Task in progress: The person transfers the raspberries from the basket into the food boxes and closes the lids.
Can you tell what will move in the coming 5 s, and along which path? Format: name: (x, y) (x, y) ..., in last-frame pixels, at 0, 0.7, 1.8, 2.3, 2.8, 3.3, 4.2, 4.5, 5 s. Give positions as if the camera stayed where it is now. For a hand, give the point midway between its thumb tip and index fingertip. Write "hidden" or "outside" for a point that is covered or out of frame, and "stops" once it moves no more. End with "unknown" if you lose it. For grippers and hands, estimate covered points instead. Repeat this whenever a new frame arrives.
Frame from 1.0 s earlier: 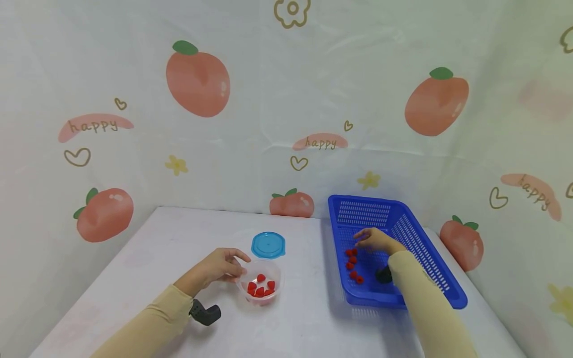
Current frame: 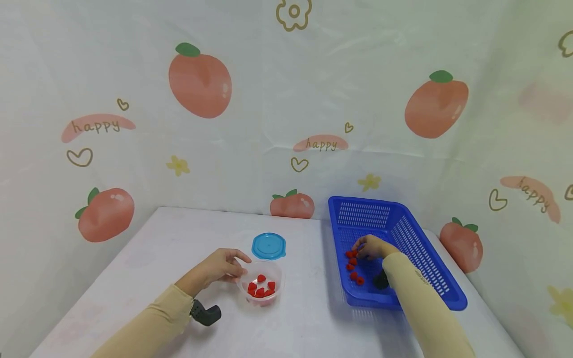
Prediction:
red raspberry: (355, 253) (358, 240) (349, 212) (324, 226) (293, 252) (282, 270) (279, 273) (278, 275) (268, 279)
right hand: (355, 258) (357, 244) (347, 214) (321, 230) (288, 255) (277, 275) (275, 278) stops

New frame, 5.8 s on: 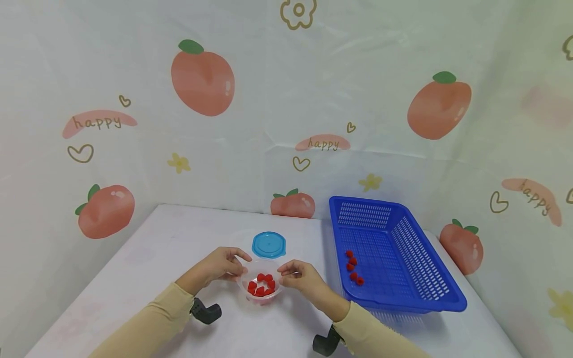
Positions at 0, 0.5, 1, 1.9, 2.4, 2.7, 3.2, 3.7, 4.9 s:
red raspberry: (349, 254) (349, 254) (349, 254) (349, 254) (349, 254) (349, 254) (349, 254) (350, 255) (356, 223)
right hand: (276, 279) (279, 279) (300, 273) (357, 210) (353, 228) (353, 236) (349, 253) (349, 258) (352, 225)

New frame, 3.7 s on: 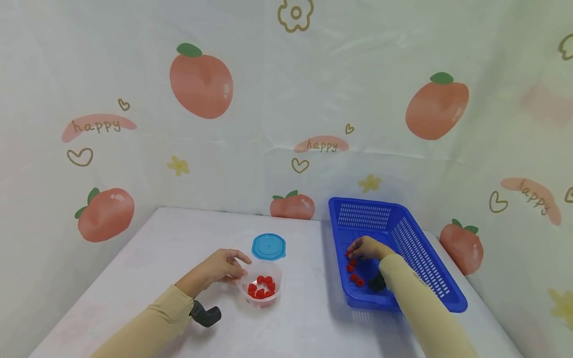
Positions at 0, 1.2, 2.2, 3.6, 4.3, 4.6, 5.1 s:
red raspberry: (349, 256) (356, 224) (353, 206) (279, 273) (277, 274) (278, 274) (268, 287)
right hand: (349, 259) (352, 226) (351, 206) (273, 275) stops

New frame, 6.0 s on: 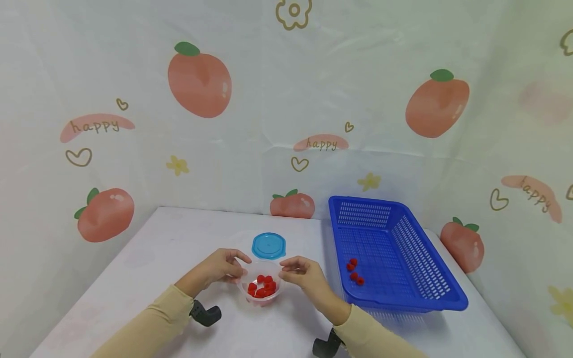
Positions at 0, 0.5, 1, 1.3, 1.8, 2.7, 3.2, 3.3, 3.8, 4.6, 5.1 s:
red raspberry: (354, 262) (354, 262) (354, 262) (354, 262) (354, 262) (353, 263) (352, 259) (354, 256) (359, 226) (363, 208) (331, 226)
right hand: (278, 271) (312, 237) (354, 205) (356, 213) (353, 239) (353, 265) (353, 264) (353, 262) (356, 232) (360, 211) (328, 229)

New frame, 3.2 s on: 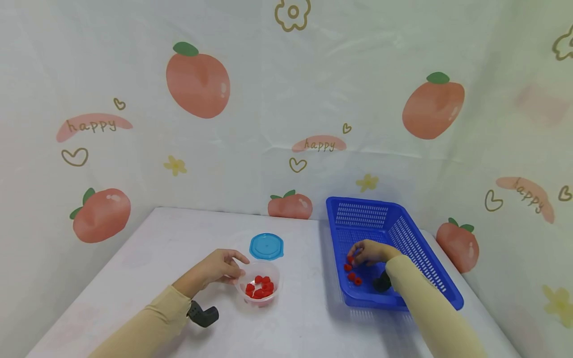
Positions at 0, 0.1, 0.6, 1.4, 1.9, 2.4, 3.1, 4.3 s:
red raspberry: (350, 260) (351, 256) (357, 227) (361, 209) (330, 226) (290, 256) (276, 267) (272, 271)
right hand: (350, 265) (350, 262) (354, 232) (358, 212) (326, 230) (284, 259) (269, 270) (265, 275)

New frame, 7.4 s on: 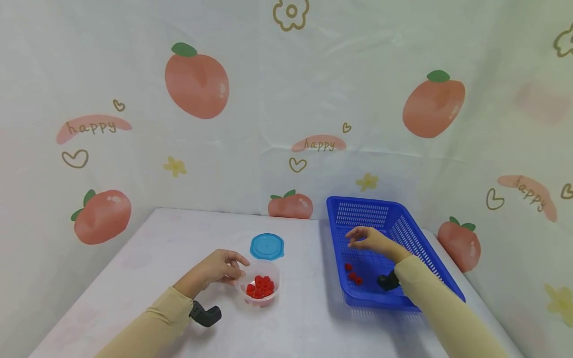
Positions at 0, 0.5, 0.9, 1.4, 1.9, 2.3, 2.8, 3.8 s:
red raspberry: (348, 267) (348, 267) (348, 267) (351, 259) (352, 236) (341, 226) (307, 244) (276, 276)
right hand: (346, 245) (347, 266) (347, 271) (350, 264) (348, 240) (337, 229) (302, 246) (271, 279)

